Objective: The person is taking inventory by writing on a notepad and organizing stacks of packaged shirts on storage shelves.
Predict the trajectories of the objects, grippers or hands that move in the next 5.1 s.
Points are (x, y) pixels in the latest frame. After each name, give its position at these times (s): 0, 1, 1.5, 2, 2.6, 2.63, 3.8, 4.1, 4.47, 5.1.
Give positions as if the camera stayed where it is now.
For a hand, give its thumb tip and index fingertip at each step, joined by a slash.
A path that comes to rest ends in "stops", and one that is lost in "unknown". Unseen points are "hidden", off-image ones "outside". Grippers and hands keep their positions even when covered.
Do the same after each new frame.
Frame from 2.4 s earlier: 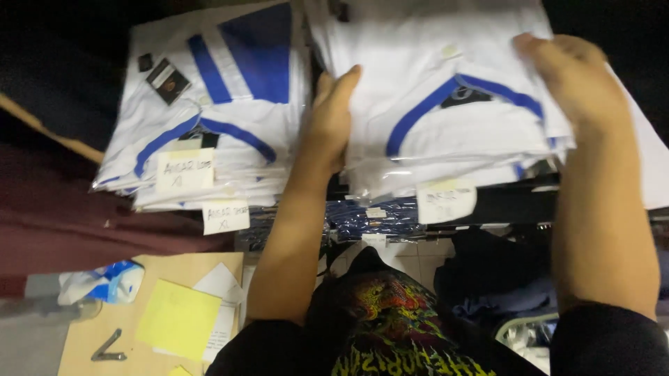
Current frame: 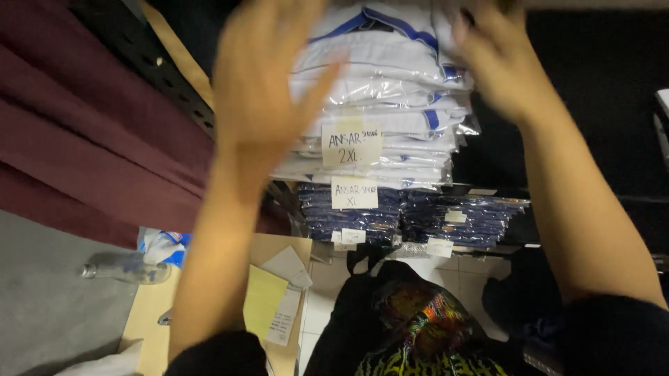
stack of bagged white shirts labeled 2XL: (371, 52) (338, 31) (336, 40) (339, 35) (338, 39) (338, 36) (344, 52) (348, 49) (346, 52) (358, 58)
left hand: (342, 54)/outside (340, 143)/(318, 131) (323, 142)/(342, 125) (323, 129)/(344, 116) (335, 137)/(357, 115) (337, 138)/(356, 116) (288, 170)/(279, 145) (297, 169)/(255, 131) (278, 107)/(237, 54) (253, 64)/(252, 87)
right hand: (458, 35)/outside (408, 83)/(373, 72) (422, 74)/(370, 69) (437, 88)/(373, 74) (435, 85)/(374, 78) (425, 82)/(375, 75) (396, 137)/(393, 71) (402, 152)/(400, 81) (459, 58)/(455, 9) (444, 60)/(448, 25)

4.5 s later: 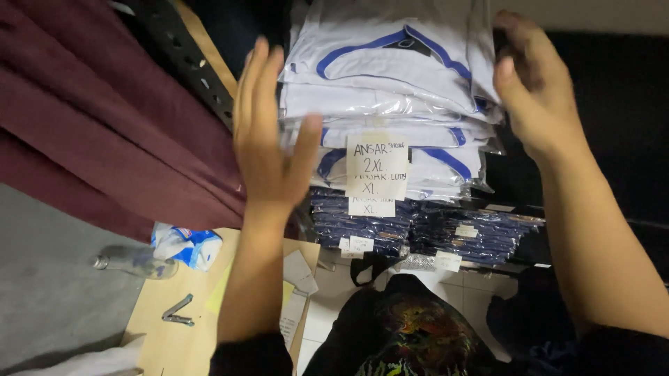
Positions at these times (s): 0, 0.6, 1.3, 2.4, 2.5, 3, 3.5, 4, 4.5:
stack of bagged white shirts labeled 2XL: (387, 61) (392, 68) (388, 75) (399, 85) (391, 82) (394, 83) (388, 72) (396, 63) (396, 63)
left hand: (314, 110)/(279, 57) (289, 67)/(285, 89) (296, 105)/(296, 79) (383, 30)/(369, 13) (378, 30)/(363, 9) (378, 19)/(362, 3) (373, 14)/(358, 6) (333, 15)/outside (576, 264)/(574, 244)
right hand: (495, 73)/(491, 26) (476, 74)/(481, 40) (476, 102)/(479, 60) (425, 31)/(436, 25) (425, 38)/(432, 17) (429, 40)/(429, 16) (441, 22)/(445, 16) (476, 42)/(478, 39) outside

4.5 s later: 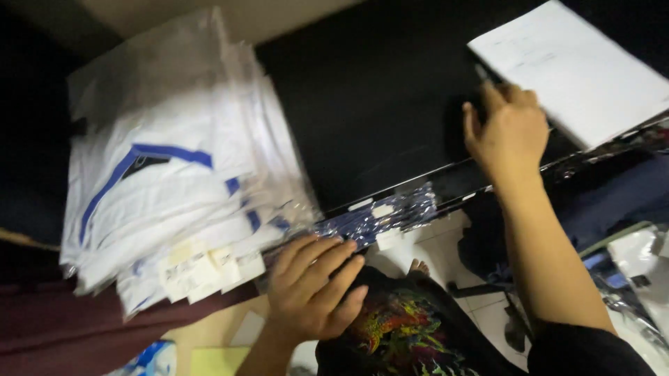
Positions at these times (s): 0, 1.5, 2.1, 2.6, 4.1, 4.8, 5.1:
white lined notepad: (575, 71) (559, 88) (500, 102) (499, 104) (495, 111) stops
silver pen: (484, 76) (656, 235) (615, 224) (615, 191) (538, 88) (529, 90) (527, 92)
left hand: (362, 289)/(363, 262) (509, 149)/(518, 114) (481, 160)/(464, 121) (463, 161)/(466, 123) (470, 154)/(476, 128) stops
right hand: (467, 109)/(478, 89) (636, 205)/(656, 205) (604, 206)/(591, 194) (631, 184)/(604, 166) (484, 113)/(497, 117) (474, 117)/(498, 120) (471, 117)/(497, 121)

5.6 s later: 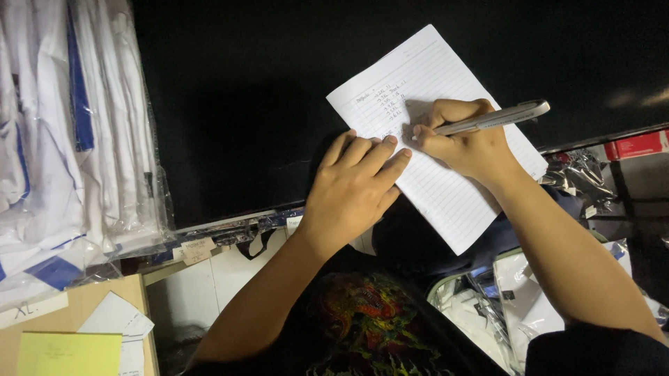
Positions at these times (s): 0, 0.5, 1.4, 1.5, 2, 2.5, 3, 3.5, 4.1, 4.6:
white lined notepad: (438, 138) (439, 137) (441, 139) (441, 139) (441, 139) (437, 137) (438, 138) (448, 143) stops
silver pen: (481, 122) (484, 120) (483, 122) (483, 122) (481, 122) (479, 121) (481, 125) (551, 84) (498, 109) (484, 107)
left hand: (396, 177)/(409, 154) (396, 177)/(409, 154) (397, 178)/(410, 154) (397, 177)/(410, 154) (398, 176)/(411, 154) (397, 177)/(408, 154) (397, 178)/(409, 154) (399, 184)/(403, 173) (396, 190)/(415, 156) (398, 185)/(414, 155)
right hand: (407, 129)/(440, 143) (409, 128)/(438, 142) (414, 127)/(444, 139) (413, 128)/(443, 141) (408, 131)/(438, 144) (405, 129)/(436, 143) (405, 132)/(438, 146) (508, 83)/(506, 100) (434, 121)/(437, 124) (424, 121)/(440, 132)

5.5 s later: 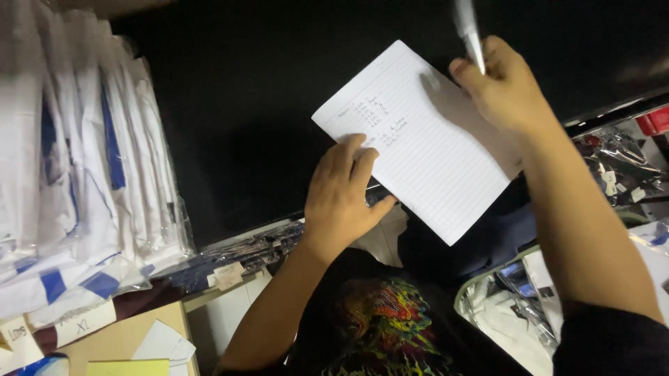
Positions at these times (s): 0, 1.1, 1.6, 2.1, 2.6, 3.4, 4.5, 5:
stack of bagged white shirts labeled 2XL: (23, 151) (23, 151) (23, 151) outside outside (8, 155) (7, 137) (7, 137)
white lined notepad: (421, 141) (426, 130) (414, 129) (414, 129) (414, 129) (414, 129) (414, 129) (420, 138)
silver pen: (473, 44) (421, 80) stops
left hand: (393, 194)/(373, 156) (411, 237)/(396, 161) outside (3, 298)/outside outside outside (214, 348)/(151, 327) (370, 210)/(398, 153)
right hand: (457, 63)/(471, 68) (487, 58)/(475, 69) (333, 145)/(339, 142) (60, 345)/(46, 313) (61, 344)/(54, 310) (52, 315)/(41, 285) (400, 177)/(382, 134) (443, 102)/(442, 83)

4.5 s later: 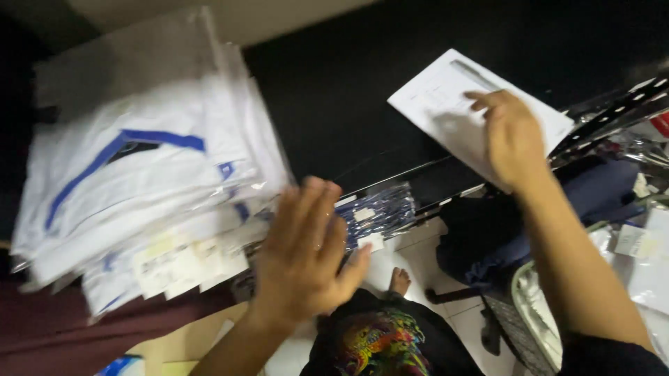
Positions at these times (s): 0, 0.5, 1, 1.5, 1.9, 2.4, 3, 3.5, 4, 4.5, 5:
white lined notepad: (476, 117) (474, 123) (460, 128) stops
silver pen: (478, 78) (474, 81) (550, 51) (501, 88) (497, 89) (497, 91) (497, 91) (505, 88) (503, 89) stops
left hand: (372, 238)/(340, 211) (443, 177)/(466, 125) (439, 155)/(449, 130) (436, 156)/(445, 128) (438, 162)/(441, 123) stops
right hand: (493, 112)/(464, 100) (492, 90)/(489, 77) (519, 46)/(507, 84) (455, 115)/(457, 109) (449, 110)/(468, 115) (447, 112)/(465, 114) (447, 114)/(464, 115) (453, 108)/(473, 111) stops

